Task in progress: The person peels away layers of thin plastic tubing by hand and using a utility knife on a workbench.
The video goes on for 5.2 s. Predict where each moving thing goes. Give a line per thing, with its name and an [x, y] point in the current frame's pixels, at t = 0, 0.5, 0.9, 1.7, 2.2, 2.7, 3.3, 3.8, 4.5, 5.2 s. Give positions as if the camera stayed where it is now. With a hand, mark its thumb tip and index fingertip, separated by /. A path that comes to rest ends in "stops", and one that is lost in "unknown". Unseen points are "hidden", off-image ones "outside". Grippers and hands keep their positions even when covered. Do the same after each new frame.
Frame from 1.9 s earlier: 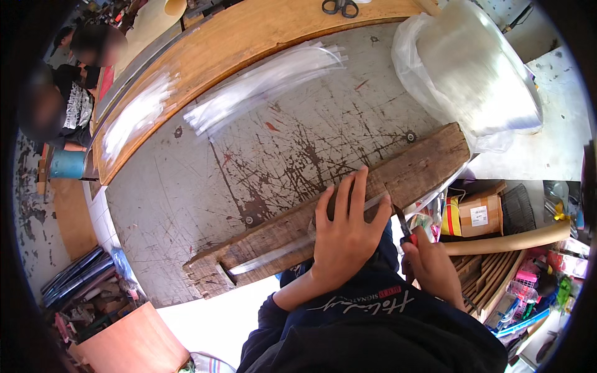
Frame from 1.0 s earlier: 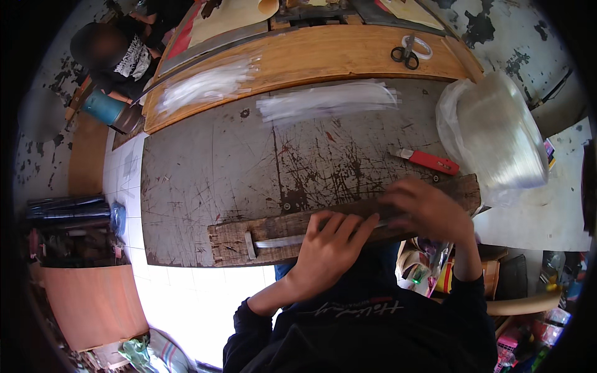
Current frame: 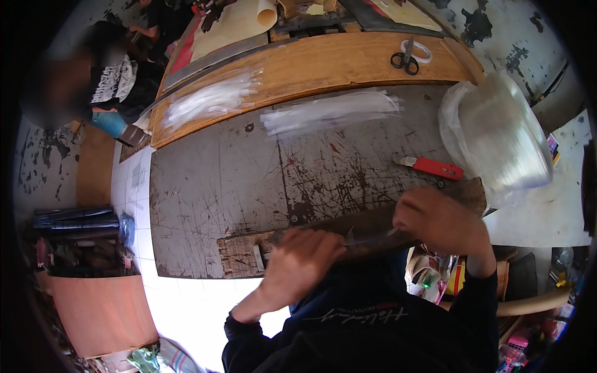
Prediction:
small bunch of cut plastic tubing: [350, 241] [328, 100] hidden hidden hidden hidden hidden hidden hidden hidden
thick bundle of cut plastic tubing: [331, 112] [328, 110] [323, 116] [323, 128] [320, 127] [322, 130] [326, 131] [305, 126] [210, 64] [204, 96]
left hand: [340, 250]/[336, 242] [294, 125]/[293, 107] [305, 136]/[300, 98] [306, 142]/[313, 108] [299, 143]/[308, 117] [302, 146]/[310, 123] [302, 148]/[303, 131] [283, 149]/[285, 136] [154, 134]/[156, 131] [177, 125]/[164, 120]
right hand: [413, 225]/[402, 220] [370, 102]/[366, 84] [353, 126]/[347, 101] [348, 123]/[345, 114] [345, 135]/[341, 120] [343, 138]/[342, 124] [345, 142]/[342, 126] [356, 138]/[350, 122] [213, 8]/[218, 5] [228, 85]/[229, 70]

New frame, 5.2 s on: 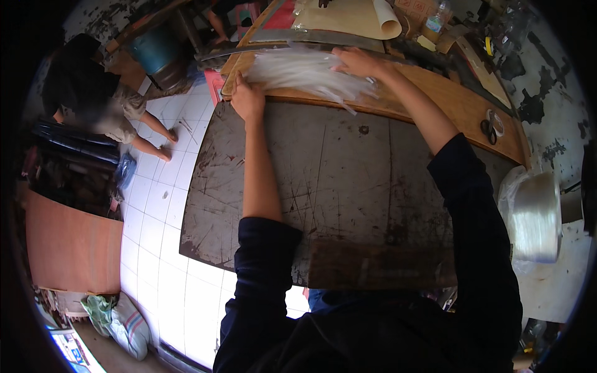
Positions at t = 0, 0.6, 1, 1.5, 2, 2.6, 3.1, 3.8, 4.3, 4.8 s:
thick bundle of cut plastic tubing: [300, 69] [317, 73] stops
long strands of clear plastic tubing: hidden hidden hidden hidden hidden hidden hidden hidden [550, 270] [533, 303]
left hand: [254, 85]/[239, 72] [242, 80]/[229, 72] [221, 80]/[210, 81] [216, 87]/[207, 88] [219, 89]/[212, 91] [218, 90]/[213, 90] [219, 92]/[217, 90] [223, 93]/[224, 88] stops
right hand: [332, 71]/[335, 56] [500, 256]/[502, 224] [533, 296]/[540, 286] [511, 292]/[516, 284] [516, 296]/[521, 287] unknown

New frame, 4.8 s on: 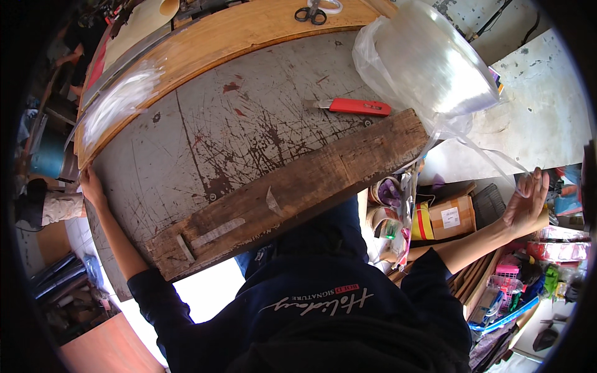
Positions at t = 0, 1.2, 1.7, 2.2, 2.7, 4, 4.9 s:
long strands of clear plastic tubing: [499, 160] [440, 232] [435, 148] [430, 156] [483, 135] [271, 195] [325, 237]
left hand: [87, 167]/[88, 161] [89, 169]/[90, 164] [91, 168]/[92, 163] [94, 167]/[95, 163] [95, 167]/[95, 162] [58, 184]/[58, 171] [258, 325]/[258, 314]
right hand: [535, 193]/[542, 173] [449, 255]/[449, 257] [440, 146]/[438, 142] [444, 141]/[436, 142] [504, 132]/[500, 125] [245, 289]/[232, 281] [255, 337]/[246, 326]

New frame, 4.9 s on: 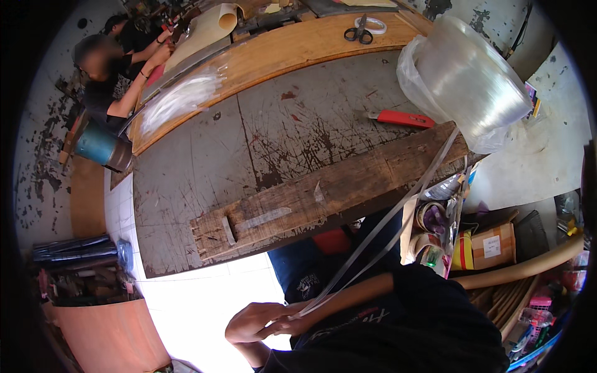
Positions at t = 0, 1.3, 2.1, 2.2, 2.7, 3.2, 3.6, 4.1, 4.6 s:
long strands of clear plastic tubing: [366, 248] [362, 254] [359, 251] [358, 249] [355, 245] [339, 235] [339, 227] [328, 225] [334, 221]
left hand: [282, 323]/[285, 314] [218, 313]/[235, 317] [322, 274]/[315, 271] [298, 281]/[293, 280] [324, 277]/[318, 272] [311, 241]/[307, 228] [304, 230]/[300, 217] [326, 232]/[308, 207] [328, 229]/[317, 207]
right hand: [275, 340]/[269, 328] [494, 155]/[487, 154] [418, 225]/[419, 214] [445, 200]/[447, 195] [392, 258]/[381, 230] [370, 241]/[365, 228] [378, 238]/[370, 224] [343, 241]/[341, 219] [345, 234]/[339, 213]

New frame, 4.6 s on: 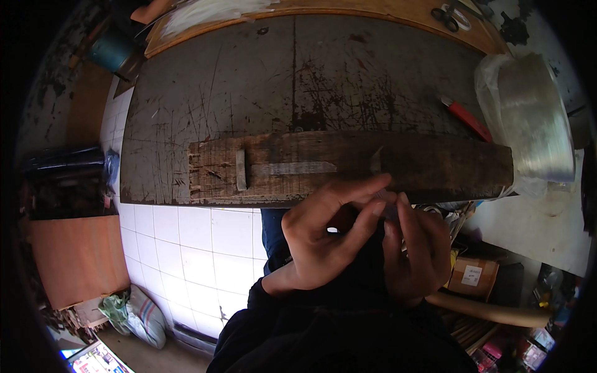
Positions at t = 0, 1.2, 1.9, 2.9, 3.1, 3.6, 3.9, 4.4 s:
long strands of clear plastic tubing: [389, 203] [350, 222] [270, 171] [270, 171] [270, 172] [276, 171] [282, 170] [351, 170]
left hand: [379, 209]/[378, 178] [332, 225]/[324, 214] [231, 191]/[224, 184] [243, 189]/[242, 181] [243, 189]/[242, 181] [259, 192]/[259, 179] [271, 197]/[273, 175] [265, 200]/[271, 177]
right hand: [388, 221]/[403, 196] [359, 232]/[354, 206] [288, 171]/[284, 161] [287, 170]/[283, 162] [286, 171]/[284, 163] [292, 168]/[280, 161] [291, 169]/[279, 156] [447, 172]/[440, 159]

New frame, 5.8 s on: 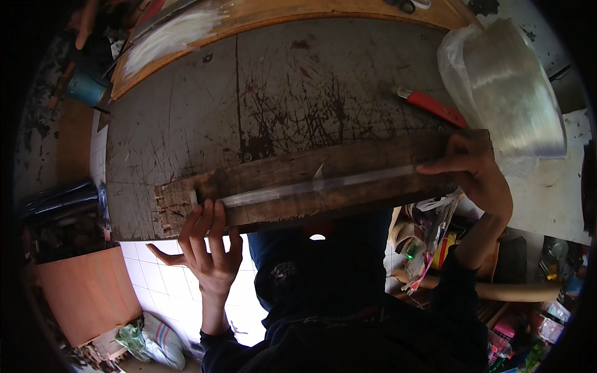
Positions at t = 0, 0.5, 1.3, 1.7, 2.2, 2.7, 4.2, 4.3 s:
red utility knife: [433, 106] [433, 106] [420, 100] [518, 105] [427, 212] [420, 202] hidden hidden
long strands of clear plastic tubing: [319, 186] [293, 191] [306, 184] [308, 187] [317, 192] [313, 194] [395, 195] [395, 194]
left hand: [223, 223]/[219, 207] [365, 213]/[369, 185] [392, 196]/[409, 174] [398, 195]/[412, 175] [394, 199]/[406, 179] [394, 202]/[404, 181] [398, 201]/[407, 188] [399, 202]/[407, 188]
right hand: [455, 175]/[426, 165] [455, 173]/[427, 165] [425, 106]/[424, 87] [519, 96]/[510, 72] [413, 234]/[430, 203] [411, 228]/[422, 200] [399, 263]/[413, 246] [400, 261]/[414, 244]

